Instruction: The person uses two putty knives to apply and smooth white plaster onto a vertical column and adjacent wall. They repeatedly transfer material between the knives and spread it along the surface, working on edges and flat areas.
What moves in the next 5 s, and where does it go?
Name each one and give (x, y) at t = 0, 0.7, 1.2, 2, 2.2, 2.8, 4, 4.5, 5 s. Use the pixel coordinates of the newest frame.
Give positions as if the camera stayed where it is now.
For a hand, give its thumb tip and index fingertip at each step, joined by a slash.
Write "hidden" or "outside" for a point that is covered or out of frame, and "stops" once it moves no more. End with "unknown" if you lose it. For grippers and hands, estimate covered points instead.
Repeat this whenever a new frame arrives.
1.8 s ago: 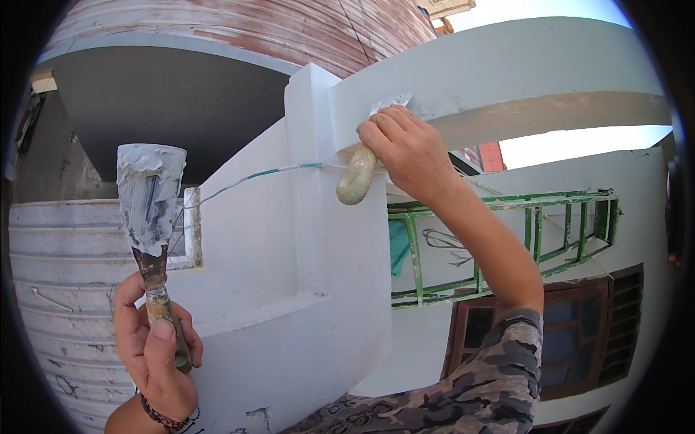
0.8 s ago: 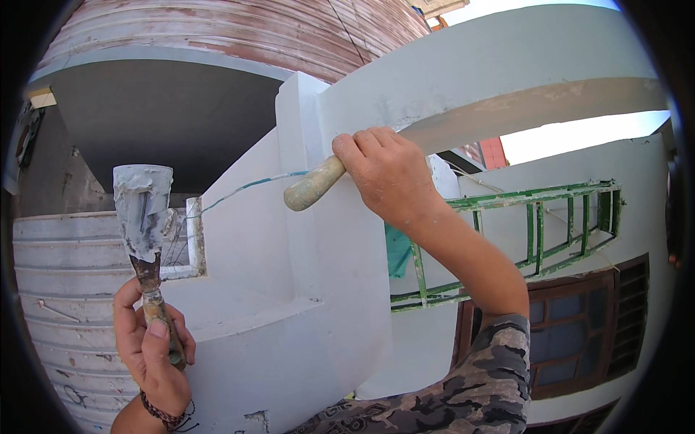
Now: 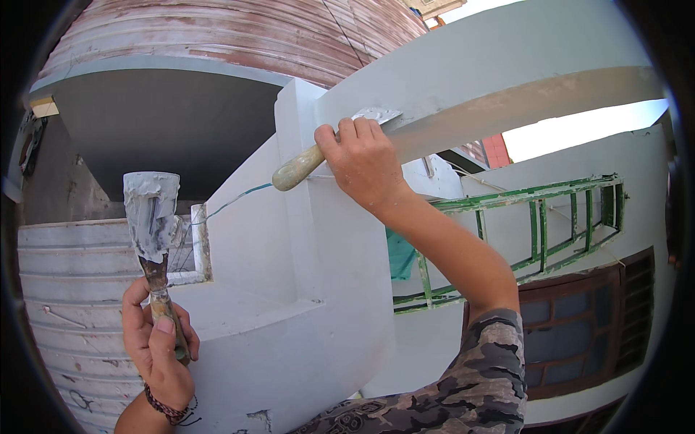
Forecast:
wide putty knife with pale handle: (331, 145) (379, 183) (386, 181) (407, 209) (366, 168) (381, 195) (403, 203) (337, 123) (356, 130)
right hand: (340, 136)/(337, 130) (378, 177)/(378, 172) (385, 177)/(386, 171) (399, 202)/(401, 199) (370, 158)/(370, 157) (384, 190)/(384, 186) (400, 202)/(399, 194) (351, 134)/(343, 118) (358, 136)/(357, 122)

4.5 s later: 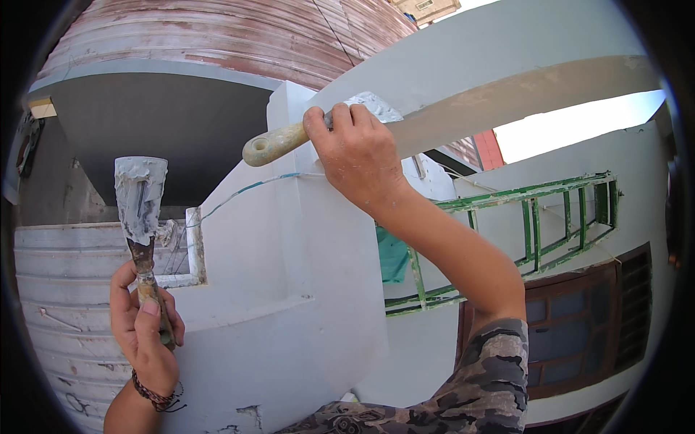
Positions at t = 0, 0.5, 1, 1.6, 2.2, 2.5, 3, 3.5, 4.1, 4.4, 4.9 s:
narrow putty knife with worn wooden handle: (142, 252) (146, 253) (149, 255) (147, 253) (148, 252) (150, 253) (151, 254) (146, 254) (157, 252) stops
wide putty knife with pale handle: (320, 126) (340, 132) (323, 141) (296, 184) (342, 160) (381, 152) (436, 173) (432, 171) (423, 93) (386, 72) (392, 77)
left hand: (144, 294)/(140, 256) (148, 295)/(142, 256) (151, 297)/(146, 259) (149, 297)/(144, 257) (148, 295)/(145, 255) (149, 298)/(147, 258) (152, 298)/(147, 258) (149, 298)/(142, 260) (156, 298)/(149, 256) (158, 300)/(147, 257) (163, 301)/(149, 261)
right hand: (334, 136)/(326, 121) (342, 139)/(340, 125) (327, 146)/(326, 133) (306, 194)/(300, 179) (360, 167)/(345, 146) (391, 152)/(380, 136) (432, 172)/(434, 166) (432, 179)/(436, 175) (419, 98)/(414, 90) (397, 84)/(389, 79) (394, 89)/(387, 80)

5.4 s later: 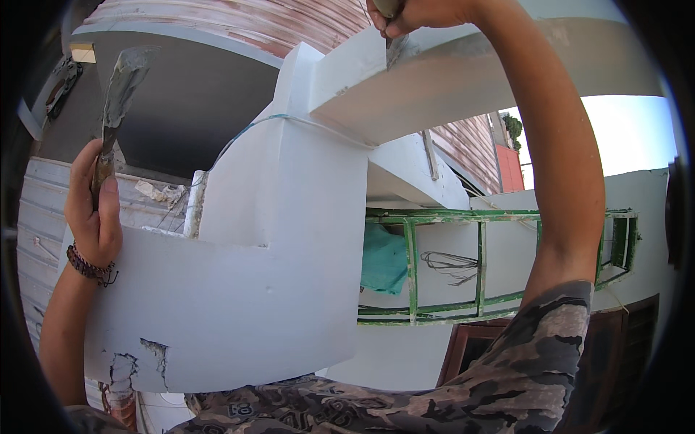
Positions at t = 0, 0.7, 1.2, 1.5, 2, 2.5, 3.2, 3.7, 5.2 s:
narrow putty knife with worn wooden handle: (110, 136) (119, 131) (121, 131) (124, 136) (157, 149) (138, 153) (144, 136) (128, 121) (118, 120)
wide putty knife with pale handle: (390, 24) (424, 31) (453, 48) (510, 28) (410, 129) (418, 116) (399, 1) hidden (387, 111)
left hand: (101, 180)/(97, 140) (107, 175)/(104, 136) (106, 176)/(105, 138) (112, 176)/(113, 135) (130, 195)/(135, 154) (120, 196)/(121, 154) (124, 180)/(127, 136) (117, 164)/(120, 125) (110, 165)/(110, 131)
right hand: (395, 32)/(384, 23) (432, 42)/(422, 32) (468, 38)/(465, 25) (481, 27)/(489, 22) (412, 133)/(408, 116) (417, 126)/(415, 109) (408, 12)/(405, 5) (389, 24)/(393, 17) (389, 108)/(395, 105)

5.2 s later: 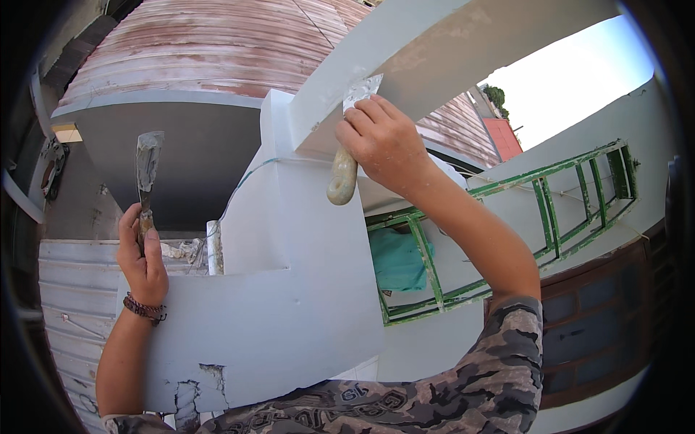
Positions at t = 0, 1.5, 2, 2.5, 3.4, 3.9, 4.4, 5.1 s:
narrow putty knife with worn wooden handle: (144, 195) (331, 93) (326, 95) (329, 94) (357, 101) (367, 109) (384, 150) (346, 96)
wide putty knife with pale handle: (351, 139) (366, 130) (368, 137) (409, 194) (449, 244) (396, 164) (438, 191) (430, 231)
left hand: (147, 231)/(139, 205) (316, 119)/(318, 94) (309, 120)/(313, 104) (316, 116)/(316, 97) (355, 119)/(342, 105) (369, 127)/(350, 129) (380, 179)/(368, 176) (335, 125)/(338, 100)
right hand: (352, 135)/(356, 132) (361, 116)/(373, 112) (361, 127)/(375, 126) (405, 186)/(416, 184) (448, 240)/(452, 237) (387, 155)/(395, 151) (434, 182)/(439, 179) (426, 225)/(433, 221)

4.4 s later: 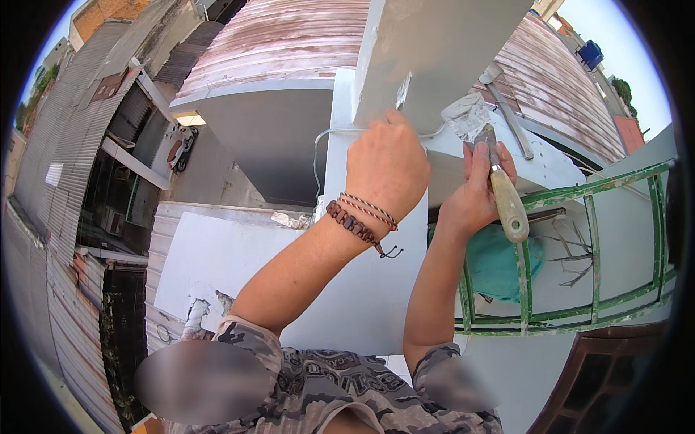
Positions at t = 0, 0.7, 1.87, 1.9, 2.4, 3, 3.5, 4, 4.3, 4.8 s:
narrow putty knife with worn wooden handle: (400, 105) (352, 57) (333, 80) (330, 78) (258, 147) (267, 285) outside outside outside outside
wide putty knife with pale handle: (492, 161) (485, 218) (433, 157) (430, 153) (350, 169) (443, 312) outside outside outside outside
left hand: (397, 139)/(386, 137) (345, 87)/(349, 63) (321, 107)/(327, 86) (317, 106)/(325, 87) (277, 177)/(272, 180) (250, 319)/(256, 313) outside outside outside outside
right hand: (482, 148)/(495, 146) (479, 207)/(493, 205) (422, 148)/(444, 142) (419, 145)/(439, 140) (354, 177)/(374, 159) (429, 332)/(473, 321) outside outside outside outside

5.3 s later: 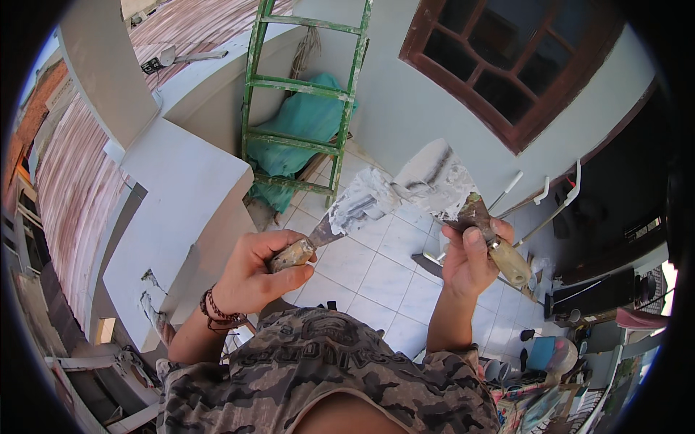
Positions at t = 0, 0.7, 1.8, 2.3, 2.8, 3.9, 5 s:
narrow putty knife with worn wooden handle: (325, 229) (309, 238) (310, 245) (279, 223) (297, 236) (222, 217) (123, 199)
wide putty knife with pale handle: (474, 218) (428, 251) (459, 240) (460, 229) (453, 233) (361, 199) (141, 169)
left hand: (314, 272)/(313, 261) (298, 284)/(298, 272) (295, 289)/(293, 278) (277, 278)/(275, 262) (288, 279)/(284, 269) (227, 258)/(220, 242) (124, 219)/(128, 224)
right hand: (469, 236)/(492, 220) (412, 259)/(434, 271) (454, 261)/(484, 244) (456, 246)/(481, 232) (444, 253)/(478, 244) (361, 217)/(380, 189) (143, 175)/(134, 170)

